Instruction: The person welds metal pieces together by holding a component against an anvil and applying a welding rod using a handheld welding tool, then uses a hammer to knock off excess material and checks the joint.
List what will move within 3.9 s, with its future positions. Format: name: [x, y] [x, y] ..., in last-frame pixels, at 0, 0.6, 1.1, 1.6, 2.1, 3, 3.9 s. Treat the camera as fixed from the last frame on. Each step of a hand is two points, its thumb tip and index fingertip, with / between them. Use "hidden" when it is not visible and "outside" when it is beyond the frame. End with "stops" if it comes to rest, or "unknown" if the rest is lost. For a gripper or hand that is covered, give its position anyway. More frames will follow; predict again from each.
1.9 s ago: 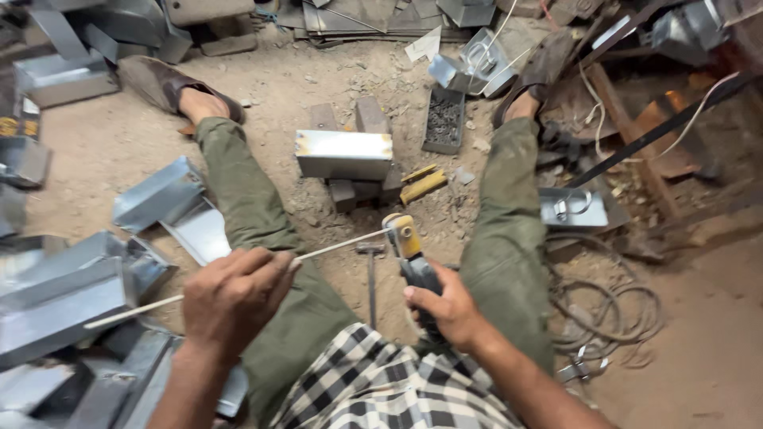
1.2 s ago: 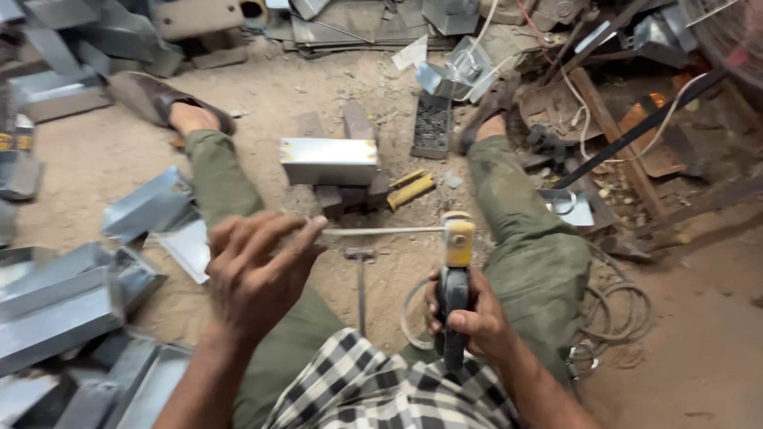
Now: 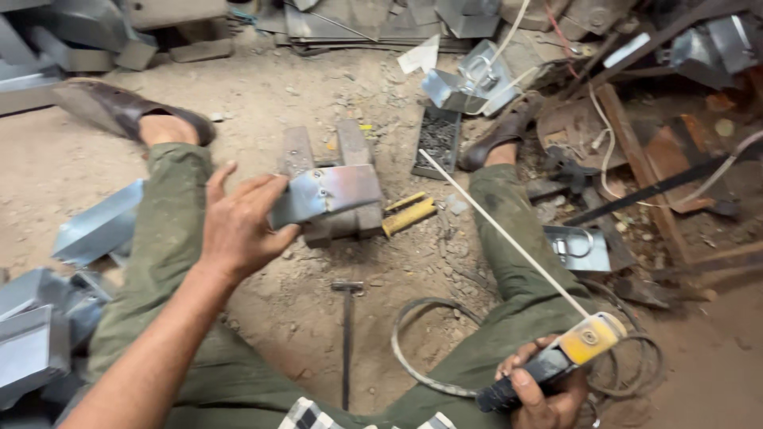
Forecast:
folded sheet-metal box: [324, 194] [304, 170] [313, 153] stops
yellow and black electrode holder: [558, 359] [541, 364] [495, 365] [490, 369] [487, 374] [479, 379] [494, 370]
welding rod: [503, 232] [478, 239] [440, 238] [431, 249] [427, 253] [423, 256] [456, 258]
left hand: [296, 227]/[286, 179] [280, 175]/[296, 151] [308, 158]/[327, 127] [331, 201]/[331, 173] outside/[442, 402] [433, 420]/[439, 401] [441, 419]/[447, 397]
right hand: [520, 372]/[546, 340] [501, 381]/[525, 344] [459, 377]/[479, 351] [456, 382]/[475, 362] [451, 384]/[470, 371] [446, 384]/[465, 371] [469, 367]/[482, 356]

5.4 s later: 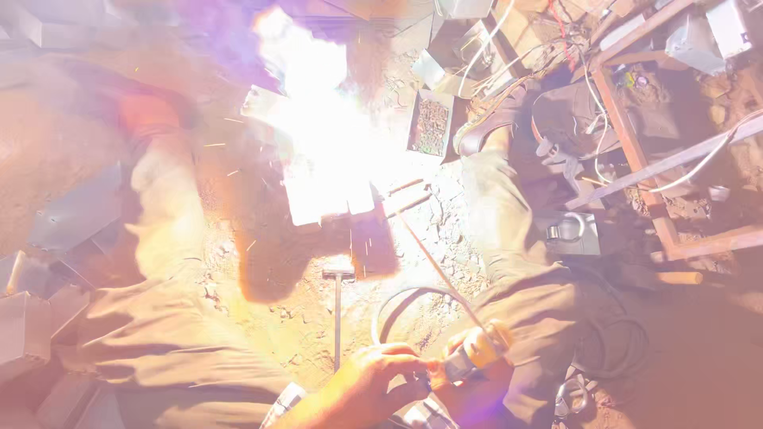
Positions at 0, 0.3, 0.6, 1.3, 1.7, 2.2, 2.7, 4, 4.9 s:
folded sheet-metal box: [298, 126] [298, 126] [298, 126] [298, 126] [298, 126] [310, 129] [317, 125] [305, 130] [307, 128]
yellow and black electrode holder: [467, 357] [472, 358] [470, 355] [466, 354] [474, 351] [495, 340] [478, 368] [457, 362] [457, 363]
welding rod: [420, 243] [421, 239] [417, 238] [412, 240] [414, 235] [429, 226] [421, 246] [403, 246] [407, 247]
left hand: [420, 395]/[431, 373] [421, 397]/[424, 375] [422, 397]/[425, 376] [421, 397]/[420, 377] [394, 342]/[396, 335] [296, 143]/[306, 106] [294, 134]/[301, 107] [292, 140]/[301, 104] [288, 139]/[298, 109]
right hand: [446, 362]/[470, 349] [438, 365]/[459, 347] [435, 364]/[454, 349] [432, 365]/[452, 354] [441, 362]/[458, 343] [464, 350]/[476, 331] [453, 368]/[490, 353] [426, 372]/[447, 351] [424, 369]/[446, 354]

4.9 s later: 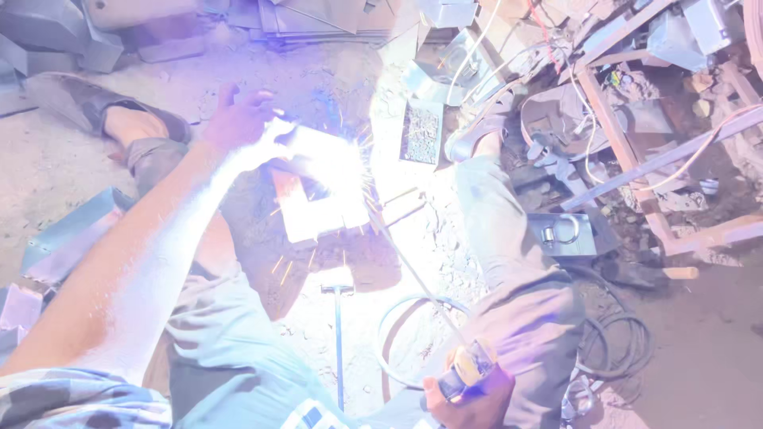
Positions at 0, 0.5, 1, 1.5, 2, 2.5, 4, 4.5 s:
folded sheet-metal box: [300, 148] [300, 147] [301, 145] [303, 157] [282, 163] [305, 174] [299, 156] [290, 154]
yellow and black electrode holder: [463, 373] [465, 373] [487, 366] [488, 355] [489, 337] [489, 340] [482, 356] [480, 368]
welding rod: [405, 260] [409, 262] [439, 244] [448, 240] [452, 232] [454, 233] [440, 239] [424, 248]
left hand: [282, 159]/[290, 128] [283, 159]/[289, 129] [282, 157]/[291, 123] [275, 176]/[285, 147] [270, 218]/[233, 175] [282, 223]/[247, 175] [275, 146]/[279, 151] [281, 175]/[286, 162]
right hand: [430, 381]/[451, 365] [434, 383]/[458, 361] [454, 371]/[474, 353] [458, 361]/[481, 345] [456, 343]/[476, 332] [458, 344]/[477, 332] [448, 362]/[468, 346] [448, 376]/[470, 355]

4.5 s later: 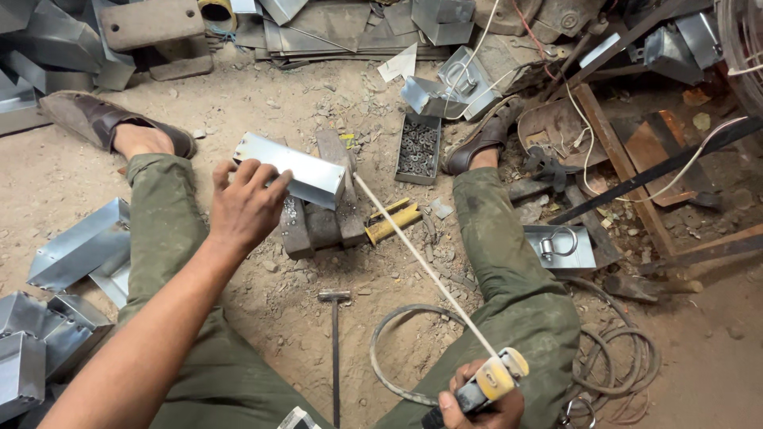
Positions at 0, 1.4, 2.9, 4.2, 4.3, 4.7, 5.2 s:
folded sheet-metal box: [291, 170] [284, 169] [287, 174] [285, 175] [282, 177] stops
yellow and black electrode holder: [480, 387] [465, 393] [472, 399] [476, 395] [473, 394] [467, 388] [465, 389]
welding rod: [424, 263] [407, 276] [412, 277] [421, 271] [416, 270] [412, 267] [408, 270]
left hand: [283, 190]/[288, 177] [265, 214]/[283, 175] [266, 215]/[286, 178] [265, 218]/[284, 182] [267, 220]/[284, 183] [397, 408]/[403, 366] outside/[418, 414]
right hand: [448, 395]/[470, 374] [434, 406]/[451, 388] [438, 412]/[457, 395] [442, 402]/[462, 381] [441, 403]/[459, 381] [434, 400]/[454, 379] [432, 399]/[452, 384]

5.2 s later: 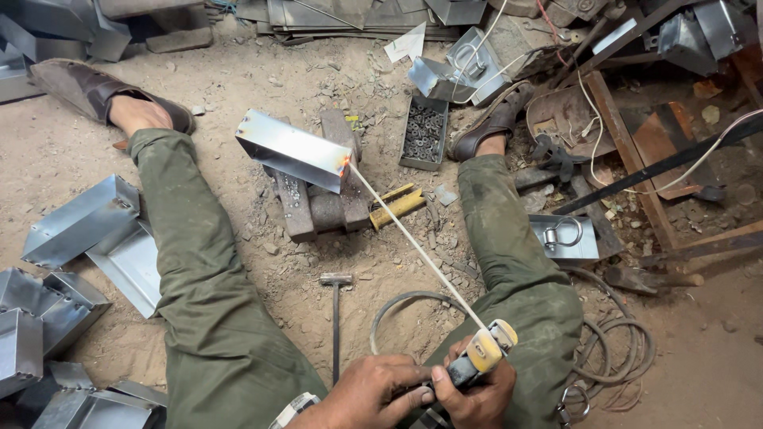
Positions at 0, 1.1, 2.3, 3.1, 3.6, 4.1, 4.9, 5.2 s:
folded sheet-metal box: [293, 151] [293, 151] [293, 151] [293, 151] [296, 149] [294, 159] [280, 280] [273, 282]
yellow and black electrode holder: [472, 361] [473, 351] [482, 351] [478, 346] [478, 340] [479, 336] [467, 327] [468, 327]
welding rod: [417, 245] [421, 234] [429, 232] [428, 234] [439, 226] [446, 226] [432, 222] [432, 221]
left hand: [427, 399]/[426, 384] [425, 393]/[425, 378] [425, 390]/[435, 367] [423, 389]/[431, 365] [280, 155]/[281, 137] [267, 136]/[261, 150] [231, 231]/[231, 250] [228, 231]/[225, 250]
right hand: [438, 370]/[459, 357] [437, 361]/[459, 346] [444, 359]/[465, 341] [443, 356]/[465, 337] [447, 347]/[470, 327] [448, 342]/[472, 324] [438, 330]/[461, 322] [437, 331]/[461, 322]

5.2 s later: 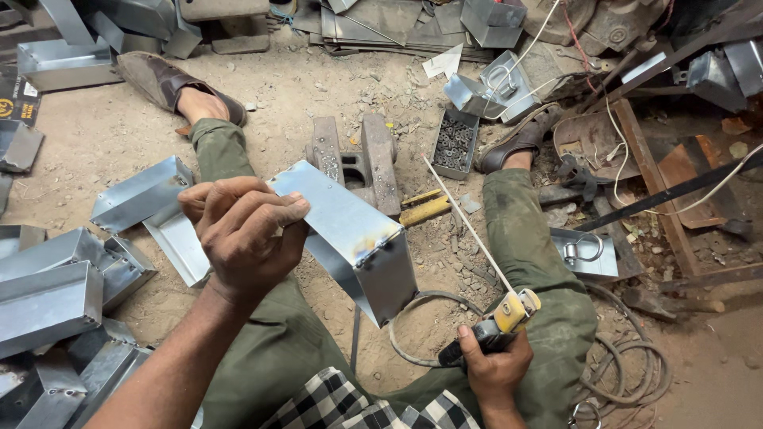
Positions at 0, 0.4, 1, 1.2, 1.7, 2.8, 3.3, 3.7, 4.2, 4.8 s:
folded sheet-metal box: [346, 242] [337, 239] [154, 261] [6, 330] outside hidden hidden hidden hidden hidden
yellow and black electrode holder: [494, 327] [494, 327] [494, 328] [494, 325] [492, 317] [482, 322] [480, 324] [497, 339] [503, 304] [489, 307]
welding rod: [469, 224] [470, 222] [465, 227] [468, 225] [464, 220] [458, 225] [456, 225] [469, 234] [471, 189] [457, 200]
left hand: [303, 201]/[301, 216] [285, 201]/[275, 201] [75, 263]/[78, 274] outside [85, 203]/[76, 205] [200, 132]/[189, 129] [199, 139]/[186, 134] [132, 243]/[124, 228] [246, 347]/[239, 322] [246, 364]/[219, 323]
right hand: [464, 327]/[487, 322] [465, 326]/[488, 321] [464, 327]/[487, 318] [466, 323]/[485, 319] [463, 320]/[481, 316] [455, 323]/[477, 316] [452, 328]/[476, 317] [475, 333]/[497, 322] [510, 293]/[496, 287] [503, 291]/[485, 290]

